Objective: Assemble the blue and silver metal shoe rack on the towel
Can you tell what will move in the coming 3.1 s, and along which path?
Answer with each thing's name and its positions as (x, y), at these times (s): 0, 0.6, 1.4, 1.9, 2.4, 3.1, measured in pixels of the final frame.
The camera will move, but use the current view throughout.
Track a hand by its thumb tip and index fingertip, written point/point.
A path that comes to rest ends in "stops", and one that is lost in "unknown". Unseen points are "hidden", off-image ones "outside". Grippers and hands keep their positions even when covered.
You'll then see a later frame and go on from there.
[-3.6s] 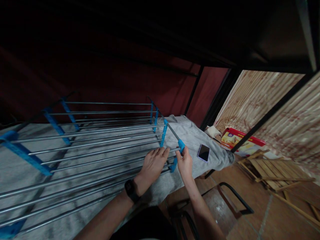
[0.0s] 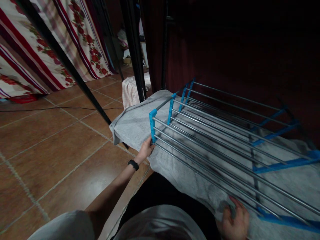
left hand: (154, 146)/(156, 137) (153, 145)/(157, 140) (155, 146)/(157, 142) (154, 147)/(156, 145) unknown
right hand: (227, 209)/(231, 198) (207, 184)/(207, 177) (209, 187)/(207, 178) unknown

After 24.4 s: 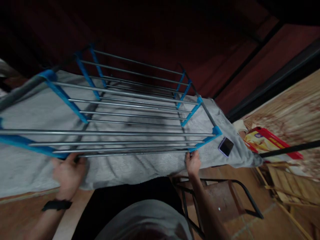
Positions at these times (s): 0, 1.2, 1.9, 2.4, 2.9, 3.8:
left hand: (84, 158)/(81, 154) (81, 163)/(63, 153) (173, 153)/(177, 151) (174, 152)/(178, 151) (175, 154)/(180, 151) (177, 155)/(180, 152)

